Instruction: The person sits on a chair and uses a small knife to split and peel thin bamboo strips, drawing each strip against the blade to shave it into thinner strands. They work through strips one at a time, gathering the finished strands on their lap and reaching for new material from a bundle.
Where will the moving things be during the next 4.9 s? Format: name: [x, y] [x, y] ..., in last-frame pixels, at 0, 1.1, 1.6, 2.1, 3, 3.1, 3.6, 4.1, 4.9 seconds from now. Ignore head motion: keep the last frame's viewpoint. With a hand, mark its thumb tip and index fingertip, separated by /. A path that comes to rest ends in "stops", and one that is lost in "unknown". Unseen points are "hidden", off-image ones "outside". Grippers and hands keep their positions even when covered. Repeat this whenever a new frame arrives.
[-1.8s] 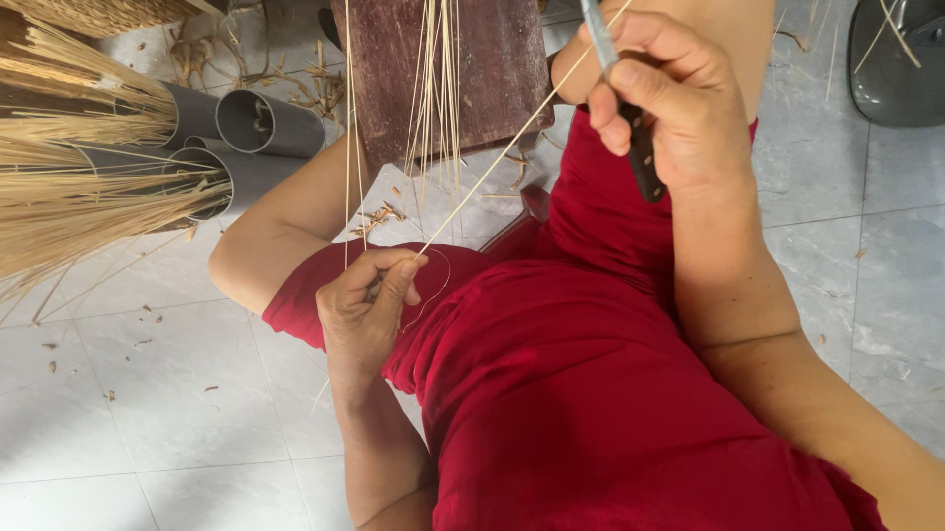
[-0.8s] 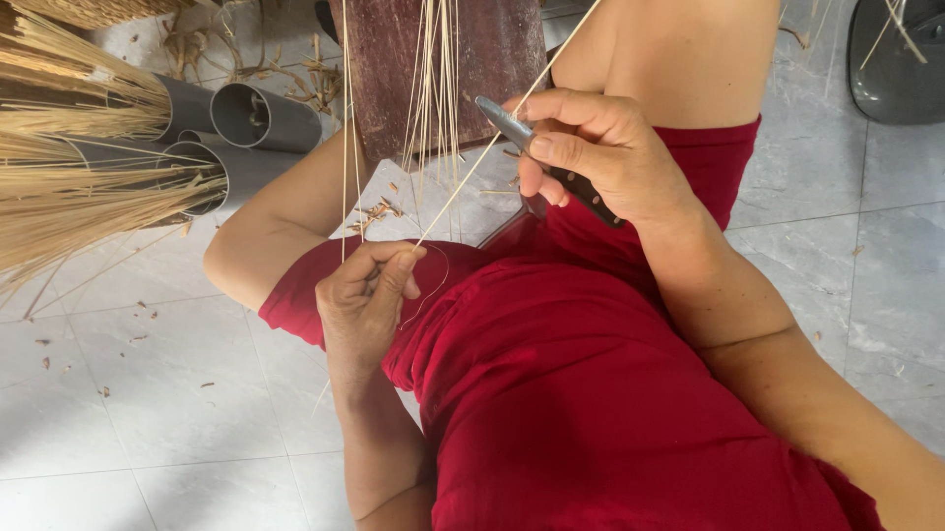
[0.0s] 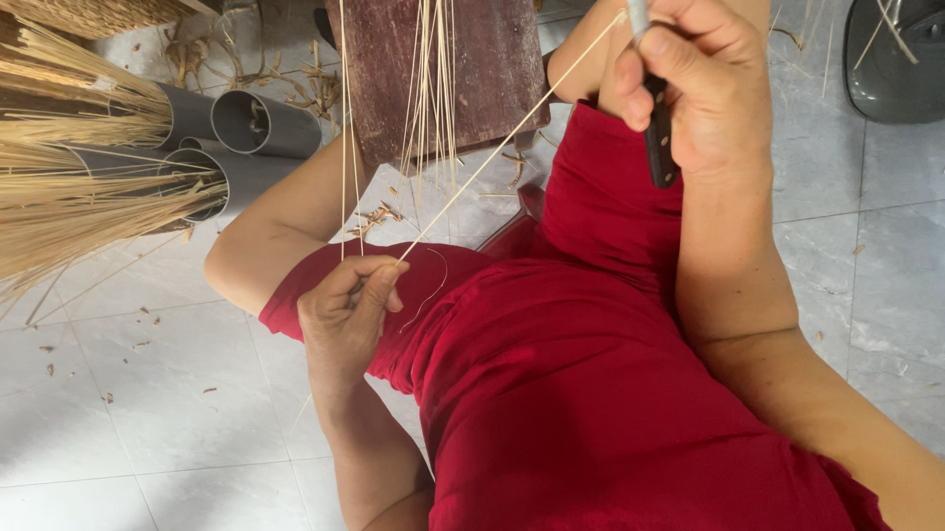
small knife with dark handle: [650, 77] [614, 101] [498, 203] [529, 174] [490, 210] [515, 194] [526, 175] [519, 176] [531, 162]
thin bamboo strip: [455, 198] [439, 183] [453, 180] [450, 199] [456, 181] [453, 185] [451, 192] [450, 187] [451, 197]
left hand: [391, 266]/[398, 264] [406, 239]/[413, 236] [433, 214]/[439, 209] [429, 229]/[432, 224] [434, 215]/[437, 212] [432, 217]/[436, 214] [433, 220]/[437, 217] [434, 217]/[436, 211] [432, 226]/[440, 224]
right hand: [658, 30]/[645, 27] [602, 58]/[585, 38] [487, 188]/[455, 168] [517, 153]/[488, 138] [483, 198]/[449, 179] [495, 177]/[464, 158] [507, 155]/[479, 141] [500, 158]/[471, 141] [518, 145]/[490, 137]

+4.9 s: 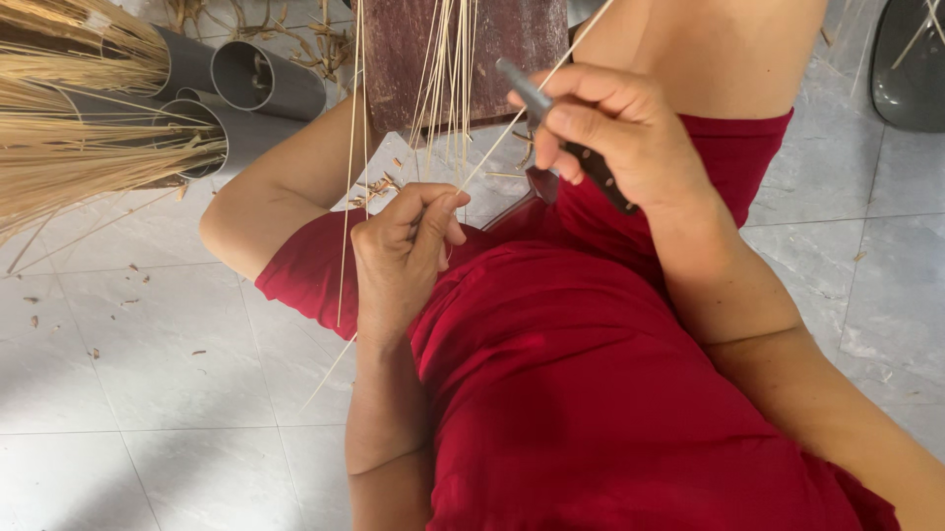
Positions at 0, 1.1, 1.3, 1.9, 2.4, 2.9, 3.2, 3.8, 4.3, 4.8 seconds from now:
small knife with dark handle: [567, 136] [578, 125] [600, 100] [520, 176] [539, 170] [526, 173] [600, 104] [591, 109] [592, 108] [561, 139]
thin bamboo strip: [477, 168] [478, 166] [479, 160] [488, 147] [484, 146] [483, 146] [485, 146] [495, 143] stops
left hand: [454, 197]/[462, 197] [453, 192]/[462, 187] [457, 190]/[465, 186] [460, 184]/[465, 179] [460, 177]/[469, 171] [457, 184]/[464, 180] [452, 188]/[461, 185] [457, 187]/[469, 190] [461, 184]/[471, 183] [458, 184]/[463, 178]
right hand: [555, 116]/[525, 106] [566, 102]/[539, 89] [584, 80]/[559, 62] [517, 159]/[487, 139] [535, 138]/[506, 110] [520, 151]/[491, 129] [582, 74]/[556, 62] [576, 85]/[548, 69] [572, 85]/[543, 68] [543, 119]/[514, 98]

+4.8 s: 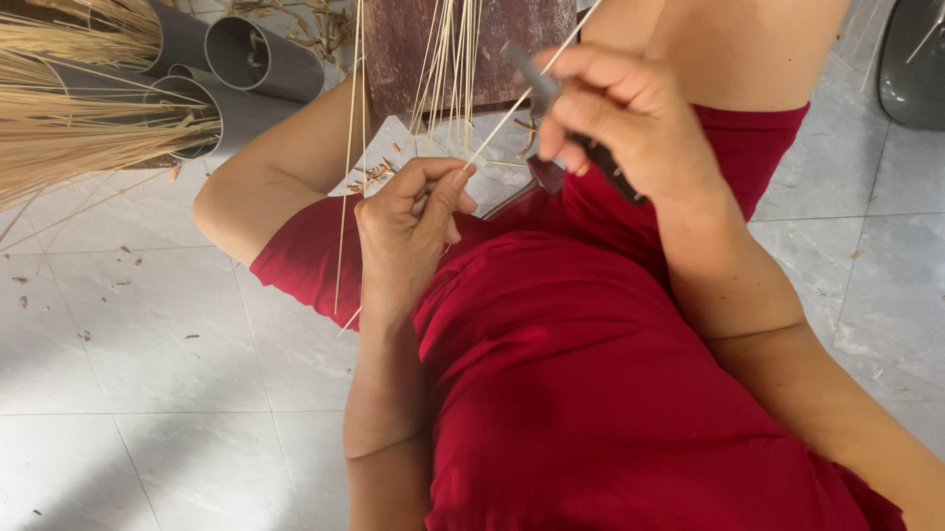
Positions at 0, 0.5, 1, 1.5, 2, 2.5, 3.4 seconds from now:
small knife with dark handle: [573, 125] [582, 112] [578, 132] [532, 160] [542, 145] [561, 128] [555, 135]
thin bamboo strip: [502, 124] [503, 120] [533, 80] [533, 70] [531, 74] [511, 105] [513, 103]
left hand: [464, 171]/[469, 164] [467, 170]/[471, 164] [481, 162]/[487, 156] [485, 166]/[488, 161] [484, 167]/[490, 156] [466, 174]/[470, 169] [460, 188]/[466, 178]
right hand: [555, 104]/[526, 81] [565, 92]/[537, 69] [559, 107]/[526, 79] [532, 140]/[498, 124] [539, 127]/[506, 101] [543, 105]/[513, 83] [537, 113]/[505, 96]

